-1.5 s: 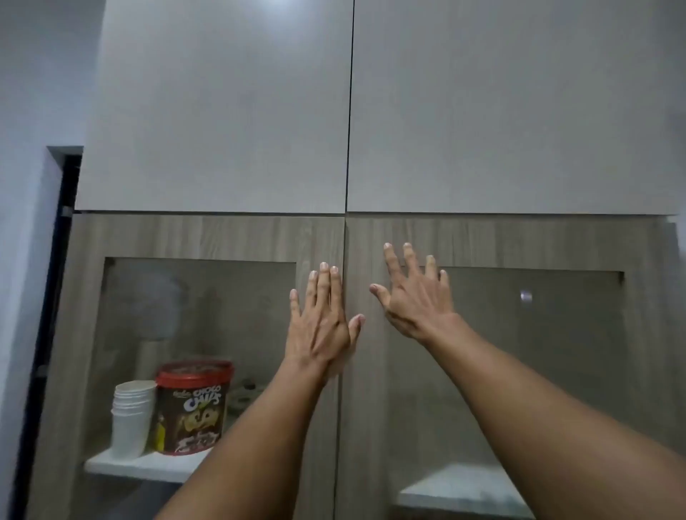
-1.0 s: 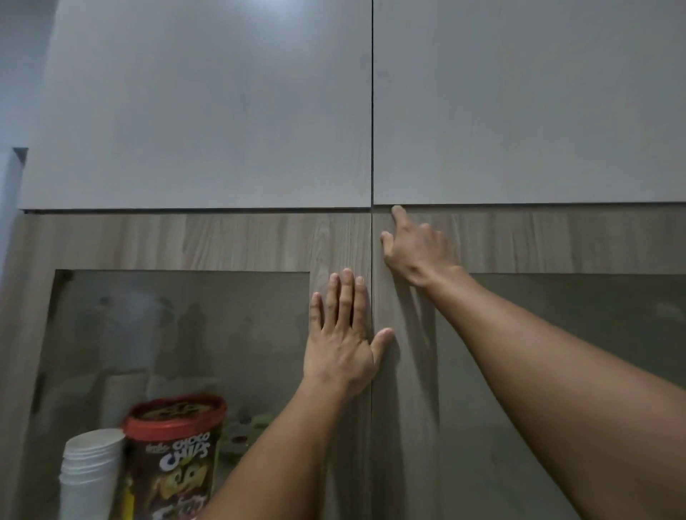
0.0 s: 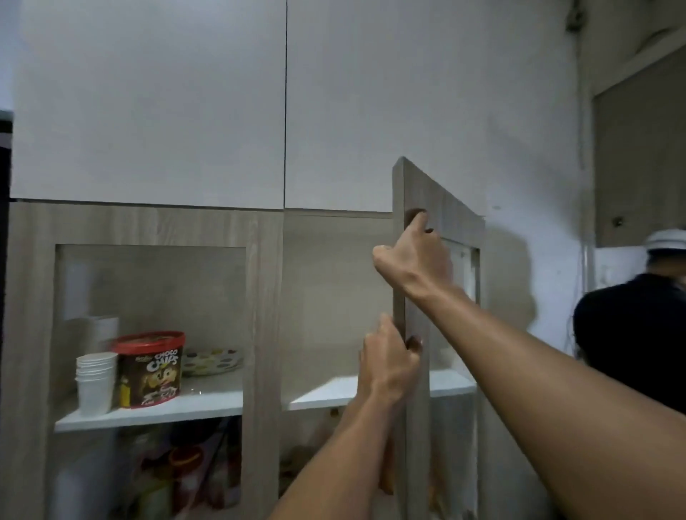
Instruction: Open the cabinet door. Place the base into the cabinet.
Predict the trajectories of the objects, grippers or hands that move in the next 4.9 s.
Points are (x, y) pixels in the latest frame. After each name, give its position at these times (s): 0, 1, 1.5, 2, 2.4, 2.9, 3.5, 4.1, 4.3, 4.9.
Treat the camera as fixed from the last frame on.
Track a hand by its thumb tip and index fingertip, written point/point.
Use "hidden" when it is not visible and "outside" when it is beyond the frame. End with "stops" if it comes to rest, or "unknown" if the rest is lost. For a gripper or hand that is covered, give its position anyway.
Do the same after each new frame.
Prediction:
wooden cabinet door with glass panel: (442, 359) (631, 386) (480, 369) stops
round black kettle base: hidden hidden hidden outside outside outside outside outside outside (345, 364)
round black kettle base: hidden hidden hidden outside outside outside outside outside (220, 453) (404, 363)
left hand: (413, 334)/(398, 327) outside outside/(675, 333) (306, 461)/(287, 408) outside outside outside outside outside (370, 386)/(332, 356)
right hand: (386, 247)/(420, 215) outside outside (352, 419)/(345, 378) outside/(107, 510) outside outside outside/(130, 511) (188, 507)/(215, 436) (381, 386)/(402, 351)

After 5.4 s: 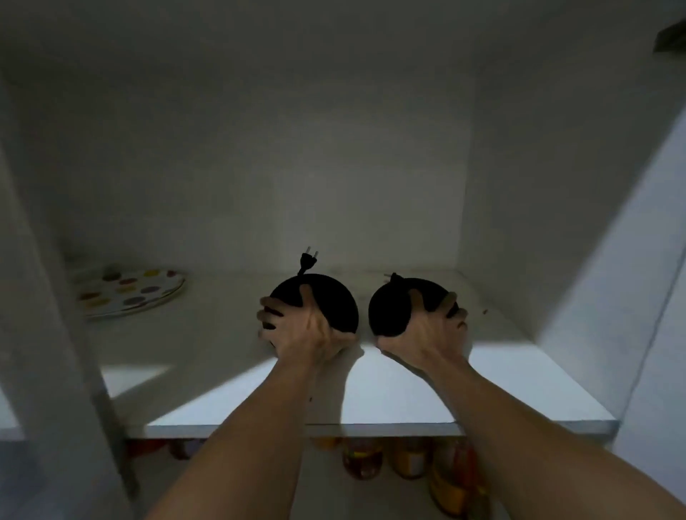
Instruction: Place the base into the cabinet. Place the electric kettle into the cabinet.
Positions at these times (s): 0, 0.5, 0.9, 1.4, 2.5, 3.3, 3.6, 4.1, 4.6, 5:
round black kettle base: (315, 306) (323, 312) (324, 319) (325, 333) stops
round black kettle base: (412, 307) (404, 310) (404, 314) (411, 331) stops
steel electric kettle with black handle: hidden hidden hidden hidden hidden hidden hidden outside (470, 265) (420, 253)
left hand: (356, 337)/(301, 287) (358, 323)/(310, 294) (343, 338)/(294, 304) outside unknown
right hand: (375, 338)/(414, 292) (370, 325)/(406, 289) (372, 334)/(406, 292) outside/(186, 389) unknown

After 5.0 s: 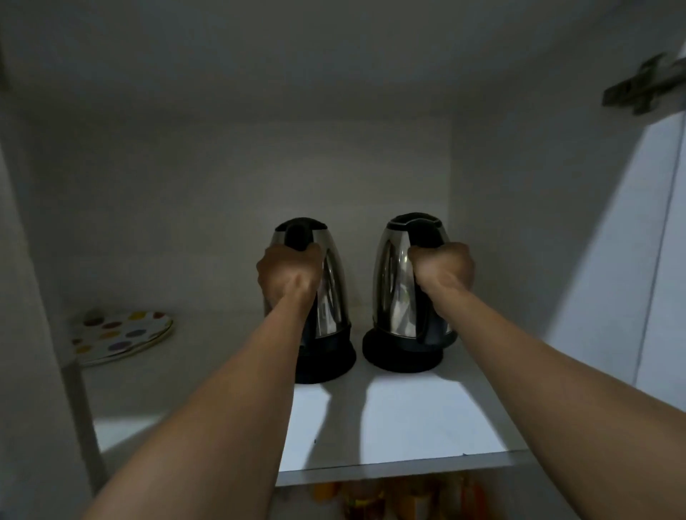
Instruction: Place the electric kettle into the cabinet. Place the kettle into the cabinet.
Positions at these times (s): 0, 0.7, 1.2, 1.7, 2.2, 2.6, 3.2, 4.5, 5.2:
round black kettle base: (324, 368) (324, 368) (324, 368) (334, 365) (336, 338) (334, 328) (318, 330) stops
round black kettle base: (402, 359) (402, 359) (402, 359) (393, 365) (378, 333) (377, 323) stops
steel electric kettle with black handle: (307, 292) (314, 299) (311, 304) (306, 302) (312, 284) stops
steel electric kettle with black handle: (414, 284) (403, 296) (404, 300) (404, 300) (387, 282) (385, 274) (376, 279) stops
left hand: (308, 241)/(304, 263) (315, 264)/(308, 270) (302, 277)/(285, 277) (320, 342)/(301, 336) (325, 318)/(304, 306) (322, 311)/(306, 308) (316, 333)/(295, 328) unknown
right hand: (410, 248)/(416, 259) (410, 269)/(415, 278) (404, 274)/(411, 280) (389, 325)/(414, 336) (380, 314)/(392, 314) (375, 304)/(389, 304) (385, 326)/(420, 312) unknown

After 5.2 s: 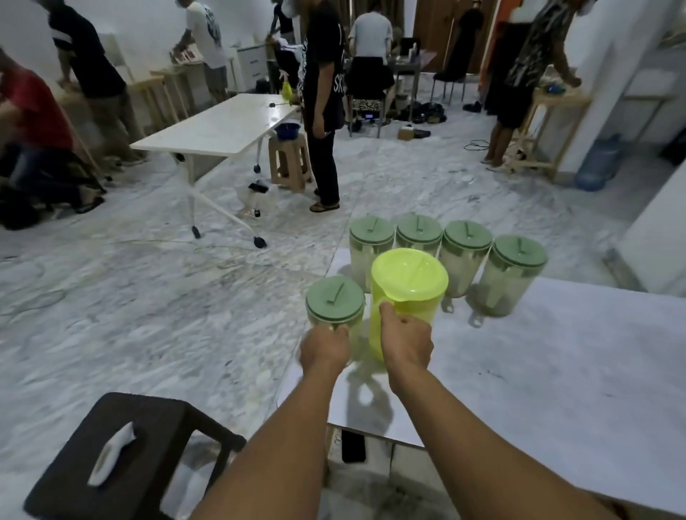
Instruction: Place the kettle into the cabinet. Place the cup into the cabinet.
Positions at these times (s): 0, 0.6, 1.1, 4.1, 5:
lime yellow plastic pitcher: (406, 300) (512, 346) hidden hidden hidden
clear pitcher with green lid: (336, 316) (378, 253) hidden hidden hidden
left hand: (341, 322)/(328, 334) (398, 201)/(390, 236) unknown
right hand: (387, 303)/(381, 326) (629, 275)/(557, 295) unknown

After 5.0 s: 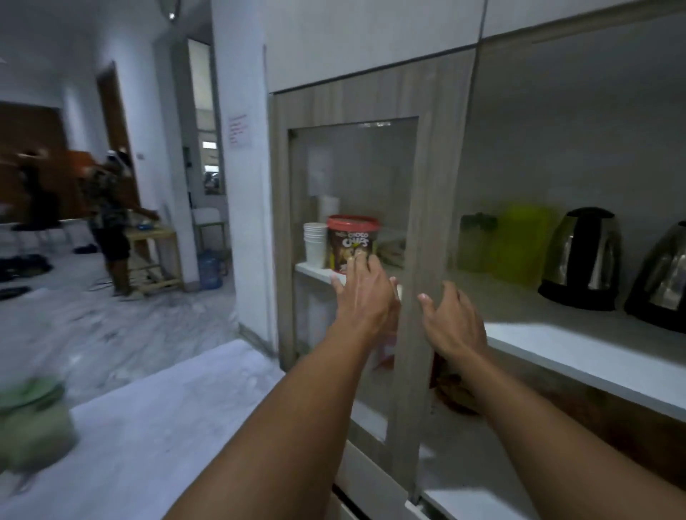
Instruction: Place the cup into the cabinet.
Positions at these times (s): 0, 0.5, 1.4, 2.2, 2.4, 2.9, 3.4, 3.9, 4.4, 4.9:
clear pitcher with green lid: hidden outside outside outside outside outside (494, 343) outside outside outside
clear pitcher with green lid: outside outside outside outside outside (32, 462) (684, 384) outside outside outside
left hand: (393, 275)/(375, 259) outside outside outside outside outside/(0, 389) (480, 293)/(506, 320) outside outside outside
right hand: (424, 292)/(445, 286) (31, 377)/(81, 356) outside outside outside (148, 374)/(107, 416) outside outside outside outside

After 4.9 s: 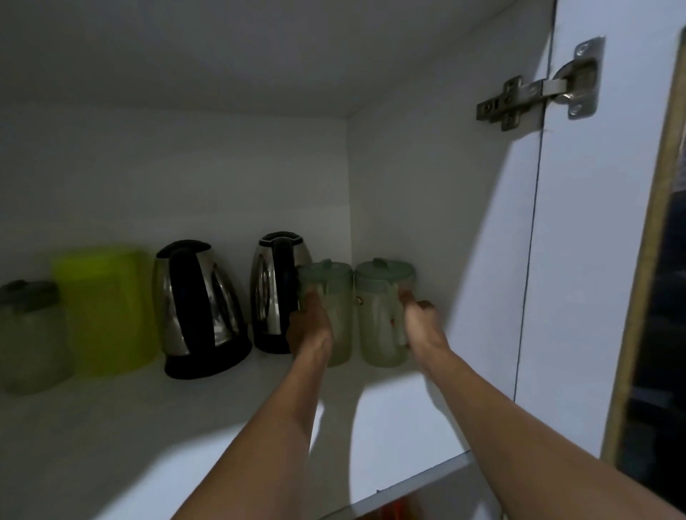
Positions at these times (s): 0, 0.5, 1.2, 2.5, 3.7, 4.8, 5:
clear pitcher with green lid: hidden hidden hidden hidden hidden (128, 388) (100, 365)
left hand: (305, 287)/(305, 312) (285, 393)/(258, 417) unknown
right hand: (402, 280)/(389, 313) (394, 367)/(403, 369) unknown

